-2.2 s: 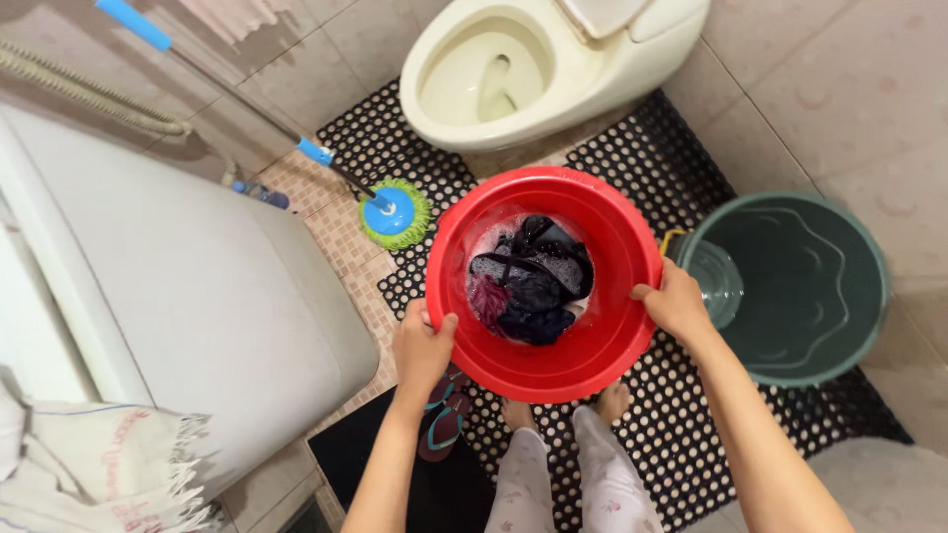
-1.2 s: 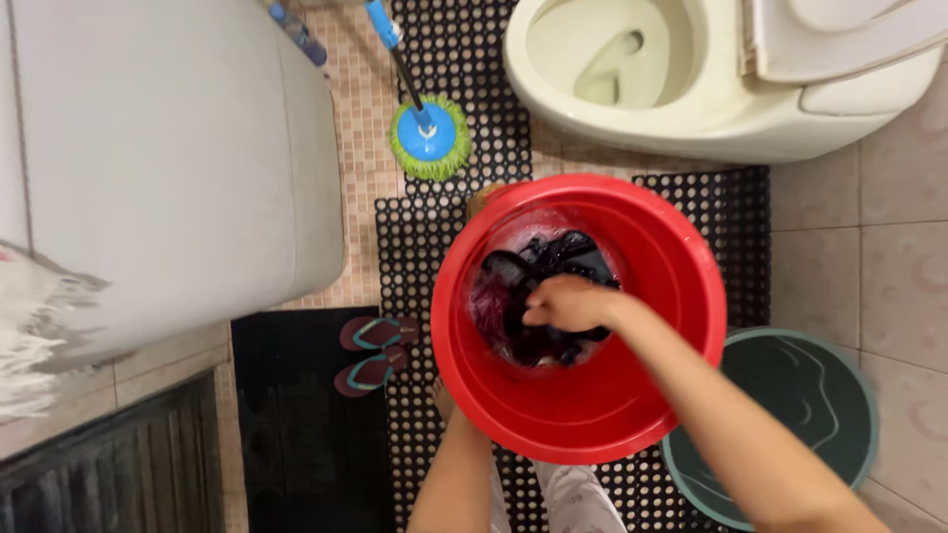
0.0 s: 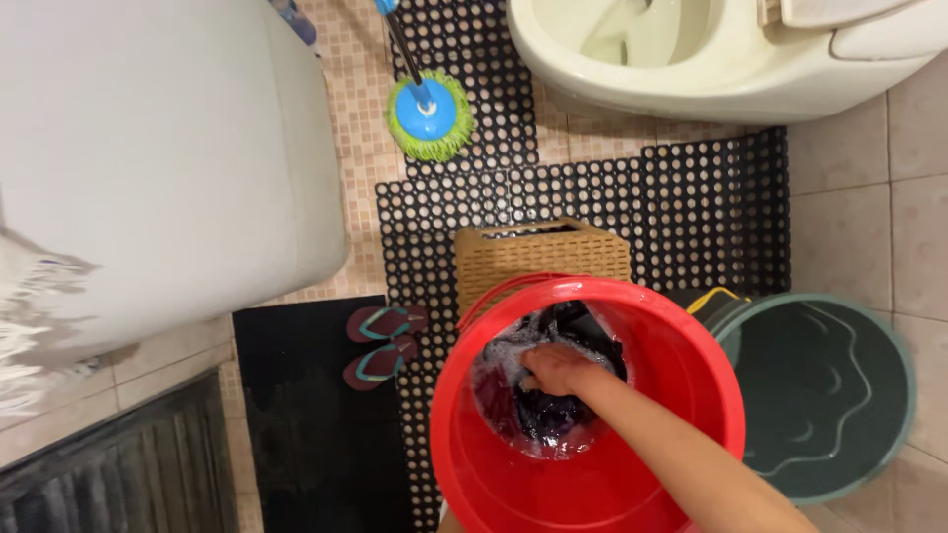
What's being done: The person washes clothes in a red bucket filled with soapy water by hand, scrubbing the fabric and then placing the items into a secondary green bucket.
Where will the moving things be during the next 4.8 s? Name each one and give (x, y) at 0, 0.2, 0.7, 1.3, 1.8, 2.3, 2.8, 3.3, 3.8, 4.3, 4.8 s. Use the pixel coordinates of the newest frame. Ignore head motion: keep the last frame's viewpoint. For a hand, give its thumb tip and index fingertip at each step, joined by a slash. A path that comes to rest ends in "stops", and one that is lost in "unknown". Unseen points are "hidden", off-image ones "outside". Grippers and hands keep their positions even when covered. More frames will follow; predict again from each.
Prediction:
small navy garment: (551, 403) (550, 403) (617, 463) (574, 432) (560, 377) (561, 401) (589, 453) (603, 481) (610, 478) (658, 447) (603, 417)
left hand: (498, 363)/(498, 355) (438, 388)/(430, 378) (583, 448)/(580, 440) (531, 379)/(543, 390) (551, 341)/(566, 353) (546, 370)/(571, 382) (538, 464)/(544, 461) (511, 487)/(506, 477) (571, 443)/(571, 419) (547, 453)/(540, 436) (590, 461)/(626, 388)
right hand: (524, 383)/(530, 365) (527, 379)/(525, 355) (637, 472)/(630, 462) (636, 401)/(604, 396) (578, 344)/(570, 374) (572, 329)/(567, 352) (635, 414)/(617, 389) (694, 472)/(691, 475) (654, 491)/(633, 485) (744, 418)/(722, 411) (601, 411)/(612, 374)

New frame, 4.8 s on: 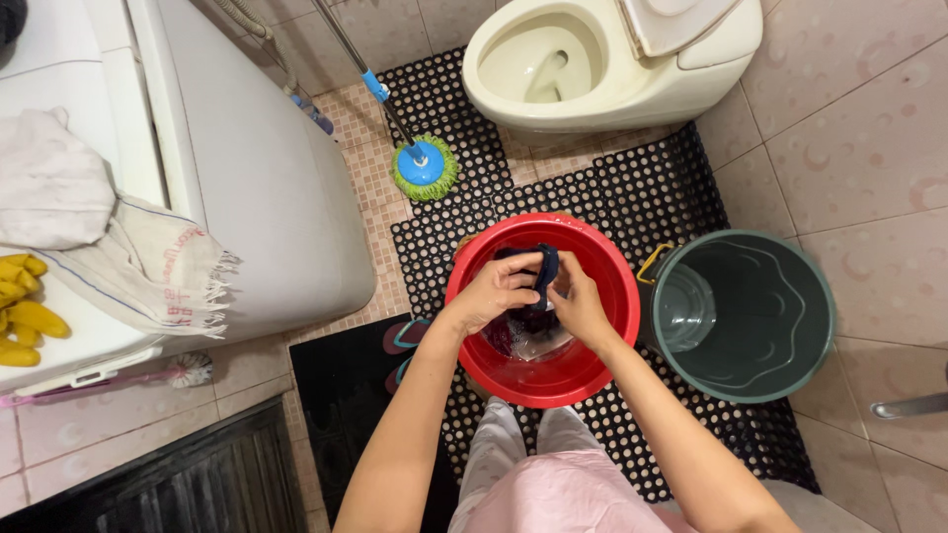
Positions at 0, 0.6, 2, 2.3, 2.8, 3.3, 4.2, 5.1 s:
small navy garment: (539, 274) (532, 274) (538, 286) (549, 289) (562, 285) (541, 313) (532, 299) (545, 338)
left hand: (536, 299)/(551, 257) (531, 291)/(526, 249) (533, 264)/(546, 257) (531, 316)/(528, 303) (517, 291)/(507, 278) (534, 318)/(541, 310) (517, 290)/(501, 287) (522, 319)/(519, 323)
right hand: (547, 285)/(547, 259) (526, 302)/(541, 283) (553, 309)/(544, 293) (574, 288)/(558, 264) (590, 290)/(590, 239) (550, 344)/(548, 326) (541, 276)/(550, 277) (544, 311)/(552, 313)

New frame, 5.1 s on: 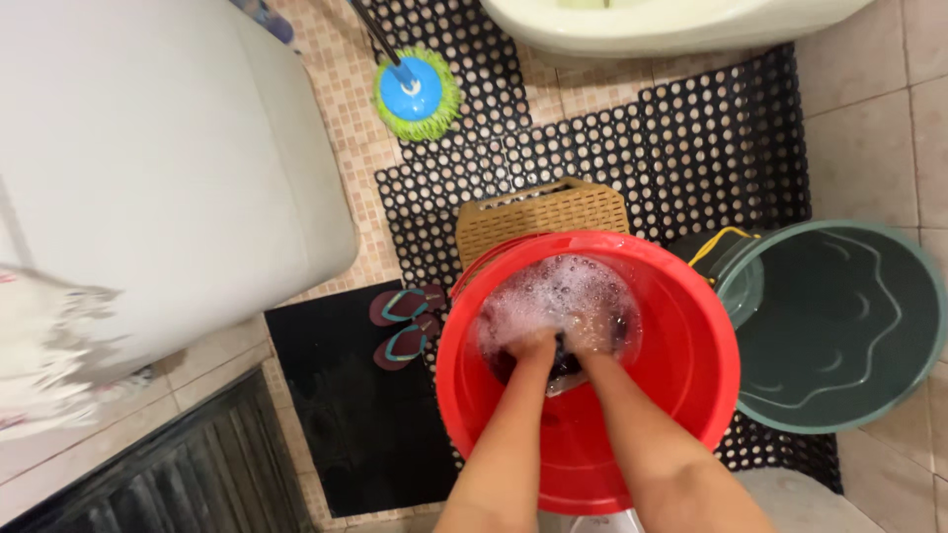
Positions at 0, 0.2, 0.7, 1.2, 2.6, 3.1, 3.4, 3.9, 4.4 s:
small navy garment: (561, 349) (553, 353) (585, 360) (560, 330) (564, 333) (549, 368) (573, 395) (575, 423) (579, 391)
left hand: (534, 327)/(530, 330) (531, 320)/(525, 320) (535, 343)/(550, 353) (554, 294)/(576, 296) (549, 273)/(567, 287) (547, 289)/(556, 284) (536, 407)/(546, 396) (535, 348)/(530, 352) (551, 380)/(531, 365)
right hand: (561, 313)/(570, 313) (564, 305)/(570, 302) (617, 326)/(594, 332) (584, 291)/(576, 308) (556, 348)/(551, 369) (560, 333)/(556, 346) (646, 380)/(641, 383) (700, 474)/(707, 462) (666, 401)/(653, 389)

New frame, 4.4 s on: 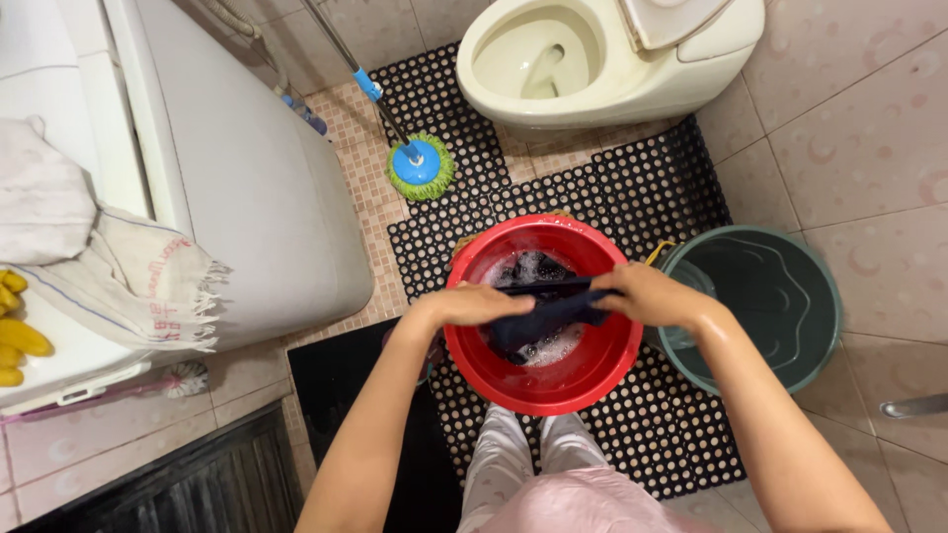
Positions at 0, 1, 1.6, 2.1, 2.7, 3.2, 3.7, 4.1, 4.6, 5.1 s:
small navy garment: (545, 314) (518, 294) (519, 276) (528, 314) (547, 342) (524, 296) (524, 284) (524, 276) (535, 284) (534, 287)
left hand: (525, 306)/(513, 308) (511, 241)/(528, 245) (502, 240)/(519, 249) (514, 294)/(508, 289) (538, 308)/(538, 318) (519, 277)/(536, 282) (515, 259)/(527, 272) (506, 257)/(521, 268) (527, 258)/(540, 272) (527, 263)/(542, 273)
right hand: (599, 307)/(593, 304) (517, 226)/(518, 256) (515, 278)/(510, 298) (536, 277)/(547, 286) (545, 306)/(550, 315) (516, 305)/(518, 315) (520, 283)/(521, 309) (517, 281)/(514, 305) (536, 280)/(531, 308) (536, 283)/(531, 311)

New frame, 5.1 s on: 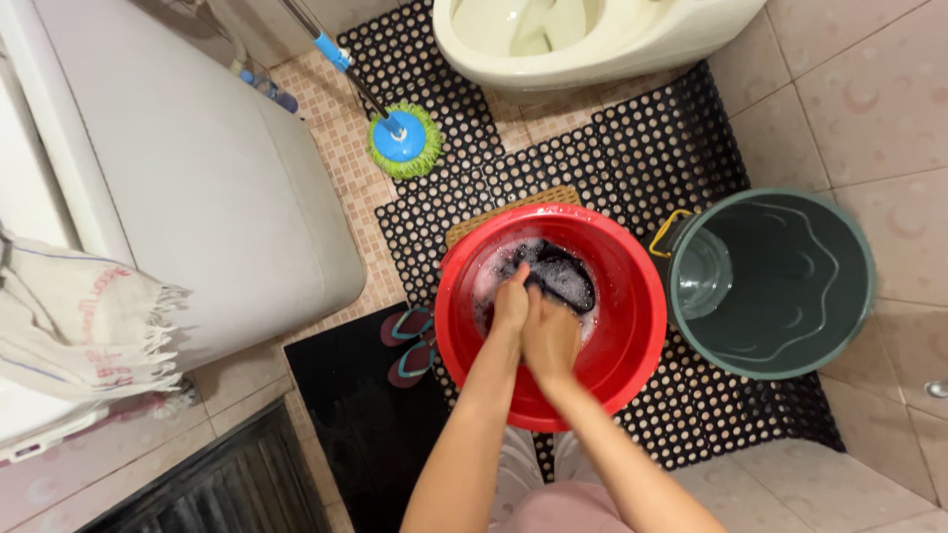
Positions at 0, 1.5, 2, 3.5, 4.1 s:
small navy garment: (532, 290) (529, 308) (525, 296) (523, 311) (548, 323)
left hand: (523, 262)/(540, 271) (521, 286)/(538, 294) (509, 293)/(497, 289) (520, 276)/(537, 284) (540, 277)/(560, 275)
right hand: (534, 290)/(530, 319) (539, 272)/(536, 301) (531, 280)/(545, 277) (531, 286)/(529, 309) (562, 237)/(555, 270)

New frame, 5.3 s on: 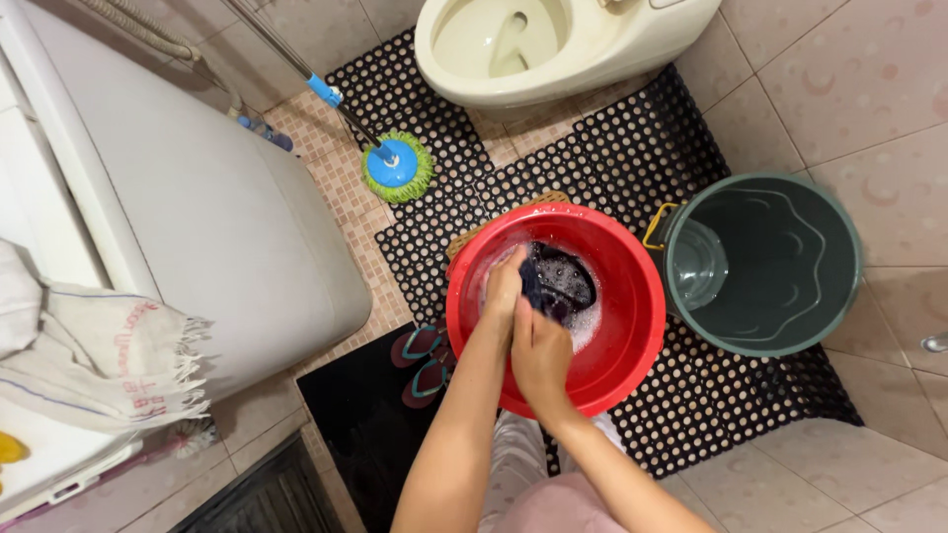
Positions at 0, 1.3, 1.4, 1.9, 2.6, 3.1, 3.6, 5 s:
small navy garment: (530, 286) (542, 308) (556, 304) (551, 278) (543, 302) (550, 310) (549, 305) (695, 281)
left hand: (518, 252)/(528, 257) (543, 273)/(563, 281) (562, 270)/(575, 284) (531, 269)/(527, 279) (548, 273)/(536, 257) (572, 289)/(568, 293) (573, 275)/(567, 296) (489, 290)/(489, 285)
right hand: (526, 297)/(523, 327) (558, 259)/(551, 287) (565, 275)/(551, 281) (561, 277)/(538, 278) (568, 290)/(537, 292) (553, 280)/(534, 296) (545, 288)/(534, 295) (509, 322)/(501, 314)

